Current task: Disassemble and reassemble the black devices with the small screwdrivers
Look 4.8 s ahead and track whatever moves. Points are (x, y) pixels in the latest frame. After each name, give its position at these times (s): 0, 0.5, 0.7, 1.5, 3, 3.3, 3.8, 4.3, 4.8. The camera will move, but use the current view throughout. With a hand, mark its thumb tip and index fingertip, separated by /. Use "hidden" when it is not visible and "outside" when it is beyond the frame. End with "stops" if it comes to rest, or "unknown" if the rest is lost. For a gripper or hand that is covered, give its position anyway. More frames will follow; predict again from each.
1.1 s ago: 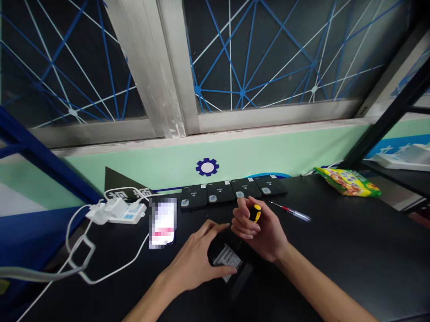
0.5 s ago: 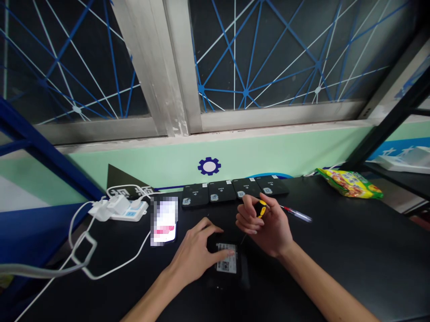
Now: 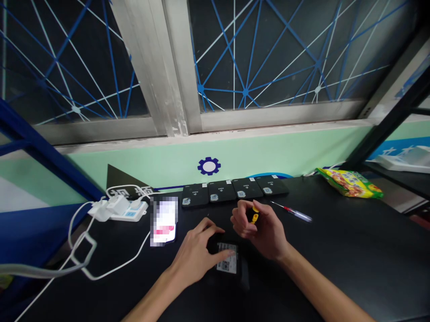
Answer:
yellow and black screwdriver: (252, 218) (244, 220) (242, 225) (249, 220) (246, 220) stops
right hand: (251, 201)/(250, 227) (244, 207)/(239, 220) (239, 211)/(237, 213) (244, 200)/(248, 225) (247, 201)/(240, 218) (245, 212)/(243, 219) (241, 204)/(233, 219) (244, 213)/(242, 221) (245, 212)/(240, 217)

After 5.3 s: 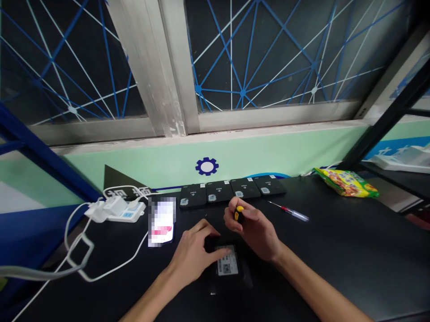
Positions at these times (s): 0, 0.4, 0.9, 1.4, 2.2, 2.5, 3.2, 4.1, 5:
yellow and black screwdriver: (238, 216) (238, 216) (240, 215) (239, 215) (239, 216) (240, 216) (250, 213) (240, 215) (249, 210)
right hand: (242, 206)/(236, 216) (243, 208)/(234, 218) (244, 207)/(236, 215) (242, 207)/(237, 216) (243, 207)/(235, 216) (243, 200)/(234, 220) (250, 194)/(250, 224) (243, 199)/(233, 221) (250, 196)/(249, 219)

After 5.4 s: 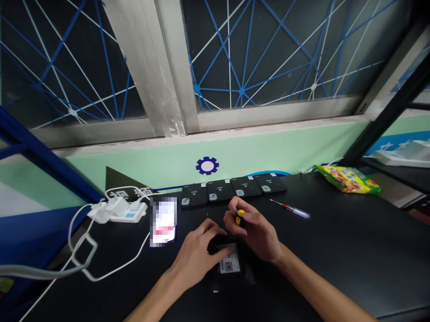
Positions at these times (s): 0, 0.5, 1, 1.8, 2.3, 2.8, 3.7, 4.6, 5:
yellow and black screwdriver: (239, 218) (241, 215) (241, 215) (257, 210) (260, 208) (253, 212) (253, 218) (257, 210) (259, 212)
left hand: (230, 249)/(229, 236) (230, 248)/(229, 236) (230, 249)/(228, 236) (230, 247)/(231, 235) (222, 234)/(226, 235) (215, 226)/(222, 223) (206, 225)/(208, 210) (222, 244)/(225, 227) (233, 254)/(225, 217)
right hand: (242, 213)/(237, 218) (243, 206)/(238, 215) (244, 204)/(240, 219) (254, 195)/(258, 221) (258, 193)/(266, 216) (250, 199)/(258, 225) (249, 204)/(256, 227) (259, 195)/(261, 218) (259, 196)/(262, 219)

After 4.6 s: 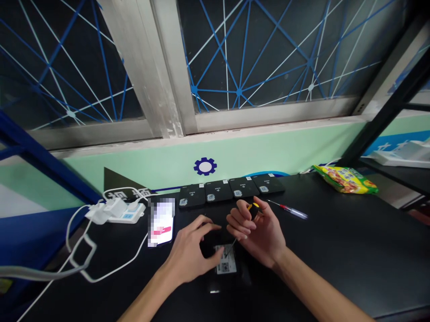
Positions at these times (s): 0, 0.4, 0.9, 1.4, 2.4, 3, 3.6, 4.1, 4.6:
yellow and black screwdriver: (252, 212) (254, 213) (252, 218) (240, 227) (243, 220) stops
left hand: (219, 246)/(221, 229) (229, 256)/(221, 219) (230, 252)/(215, 237) stops
right hand: (254, 197)/(256, 220) (254, 198)/(256, 221) (250, 203)/(251, 229) (239, 212)/(238, 223) (243, 210)/(242, 222) (244, 200)/(237, 219) (241, 206)/(239, 224) (242, 212)/(239, 218) (243, 202)/(235, 221)

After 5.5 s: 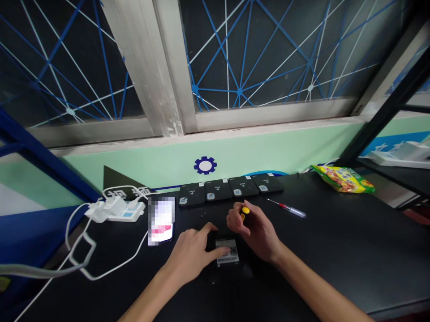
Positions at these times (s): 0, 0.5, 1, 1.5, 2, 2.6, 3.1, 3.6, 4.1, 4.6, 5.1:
yellow and black screwdriver: (245, 215) (243, 217) (245, 216) (245, 216) (239, 220) (258, 212) (259, 211) (257, 212) (255, 215) (253, 216) (252, 219)
left hand: (230, 248)/(217, 234) (230, 249)/(217, 235) (230, 249)/(217, 235) (230, 248)/(217, 234) (229, 249)/(217, 235) (228, 250)/(223, 233) (227, 249)/(228, 252) (213, 238)/(216, 238) (215, 229)/(211, 229) (205, 222)/(209, 215) (202, 229)/(212, 216)
right hand: (244, 203)/(243, 227) (243, 204)/(239, 226) (247, 205)/(240, 221) (247, 205)/(240, 220) (243, 209)/(235, 221) (254, 196)/(256, 227) (258, 195)/(263, 226) (253, 197)/(260, 225) (254, 198)/(258, 226) (249, 202)/(255, 228) (249, 204)/(253, 229)

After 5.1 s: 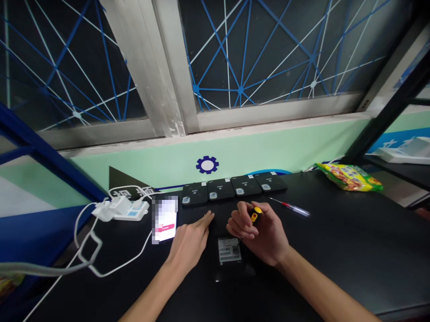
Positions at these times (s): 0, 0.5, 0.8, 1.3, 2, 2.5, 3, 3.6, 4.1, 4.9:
yellow and black screwdriver: (254, 216) (253, 217) (253, 217) (253, 217) (251, 210) (253, 215) (237, 201) (276, 215) (280, 219) (280, 219)
red and clear screwdriver: (293, 207) (293, 207) (293, 207) (293, 207) (293, 207) (293, 207) (293, 207) (293, 207) (289, 207) (279, 265)
left hand: (205, 227)/(214, 214) (205, 230)/(215, 216) (202, 228)/(212, 212) (202, 225)/(212, 213) (227, 243)/(225, 224) (236, 258)/(234, 231) (241, 299)/(246, 245) (244, 293)/(246, 238) stops
right hand: (250, 201)/(255, 226) (250, 202)/(254, 226) (250, 202)/(254, 226) (250, 201)/(255, 225) (251, 197)/(251, 215) (257, 189)/(243, 192) (239, 201)/(234, 200) (273, 216)/(273, 214) (286, 205)/(288, 204) (279, 264)/(279, 272)

